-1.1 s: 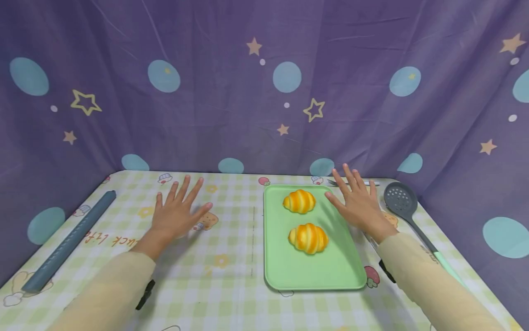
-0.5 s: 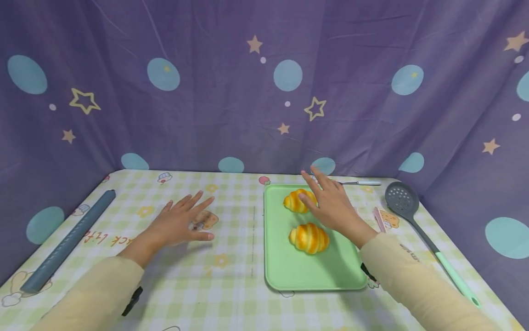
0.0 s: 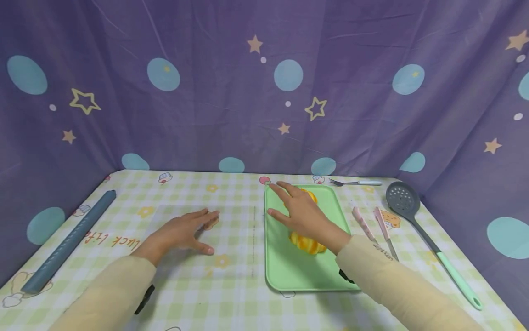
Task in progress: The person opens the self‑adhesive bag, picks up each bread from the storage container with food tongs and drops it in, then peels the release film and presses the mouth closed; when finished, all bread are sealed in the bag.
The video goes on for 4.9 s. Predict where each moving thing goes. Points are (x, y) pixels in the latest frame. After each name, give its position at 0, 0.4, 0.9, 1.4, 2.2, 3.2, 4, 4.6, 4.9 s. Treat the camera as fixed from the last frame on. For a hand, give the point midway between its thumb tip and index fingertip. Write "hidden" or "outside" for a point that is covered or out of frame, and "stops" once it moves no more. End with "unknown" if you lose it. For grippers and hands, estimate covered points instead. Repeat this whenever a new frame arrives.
clear plastic self-adhesive bag: (211, 241) (205, 239) (201, 236) stops
left hand: (210, 233) (203, 230) (199, 229) (198, 228) (198, 228) (214, 223) (211, 227) (206, 227) (203, 227)
right hand: (263, 198) (247, 213) (238, 227) (233, 231) stops

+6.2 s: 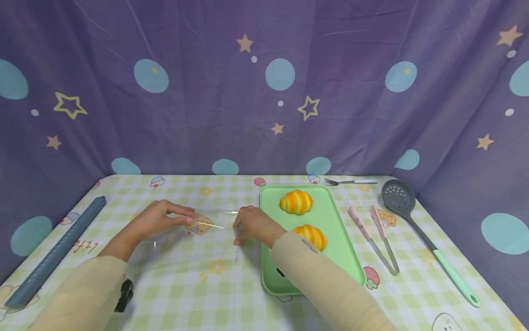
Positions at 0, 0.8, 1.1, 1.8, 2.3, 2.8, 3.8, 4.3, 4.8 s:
right hand: (230, 239) (230, 238) (235, 225) (276, 197) (320, 199) (356, 206) (367, 226) (367, 229) (364, 229)

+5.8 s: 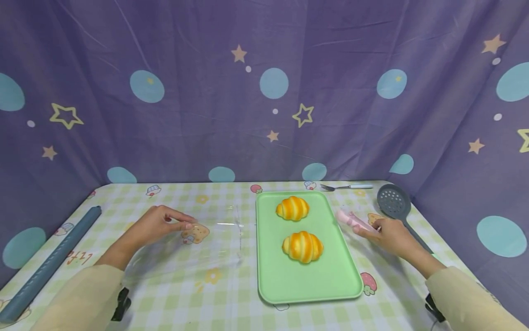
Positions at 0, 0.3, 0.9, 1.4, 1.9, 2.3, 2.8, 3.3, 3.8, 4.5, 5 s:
pink-tipped food tongs: (362, 228) (360, 224) (358, 217) (344, 228) (339, 235) (339, 235) (337, 235) (335, 236) (333, 235) (287, 223) (262, 223)
yellow striped croissant: (303, 247) (303, 247) (303, 247) (303, 247) (303, 247) (303, 247) (301, 247) (302, 247) (299, 244) (260, 229) (235, 230)
right hand: (358, 234) (357, 231) (351, 219) (338, 232) (331, 239) (331, 239) (331, 240) (331, 242) (331, 241) (290, 227) (264, 226)

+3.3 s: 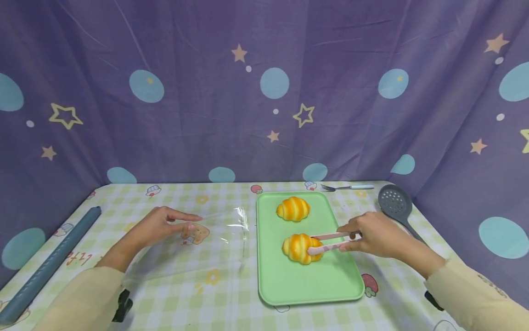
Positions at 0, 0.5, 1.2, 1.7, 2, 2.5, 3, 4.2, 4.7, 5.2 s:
pink-tipped food tongs: (337, 241) (336, 241) (293, 226) (268, 225) (253, 226) (234, 230) (221, 233) (213, 235) (228, 226) (265, 216)
yellow striped croissant: (303, 248) (300, 245) (260, 230) (235, 231) (221, 236) (203, 241) (190, 246) (179, 259) stops
right hand: (332, 243) (332, 242) (290, 228) (265, 227) (251, 228) (233, 230) (221, 232) (212, 234) (233, 225) (263, 217)

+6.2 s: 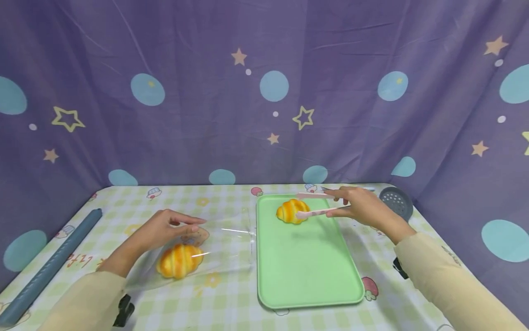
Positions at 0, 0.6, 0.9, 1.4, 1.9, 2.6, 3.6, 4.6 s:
pink-tipped food tongs: (324, 204) (328, 204) (324, 205) (322, 206) (322, 208) (317, 213) (266, 231) (231, 228)
yellow striped croissant: (293, 211) (293, 211) (293, 211) (293, 212) (293, 211) (284, 213) (231, 235) (202, 230)
right hand: (319, 204) (323, 205) (320, 206) (318, 207) (318, 209) (313, 214) (263, 234) (232, 231)

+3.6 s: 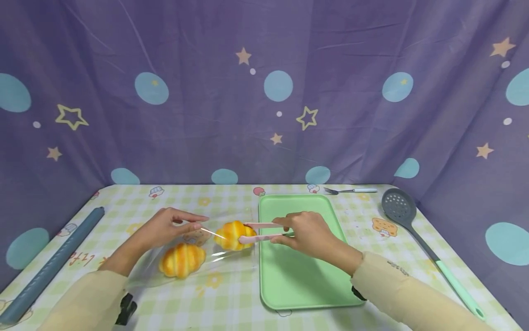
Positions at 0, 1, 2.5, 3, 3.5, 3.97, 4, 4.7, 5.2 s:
pink-tipped food tongs: (269, 232) (234, 228) (225, 227) (232, 226) (248, 227) (271, 226) (273, 226) (315, 219) (345, 216)
yellow striped croissant: (235, 235) (205, 230) stops
right hand: (266, 234) (235, 231) (225, 231) (231, 229) (246, 228) (270, 228) (272, 227) (312, 221) (343, 219)

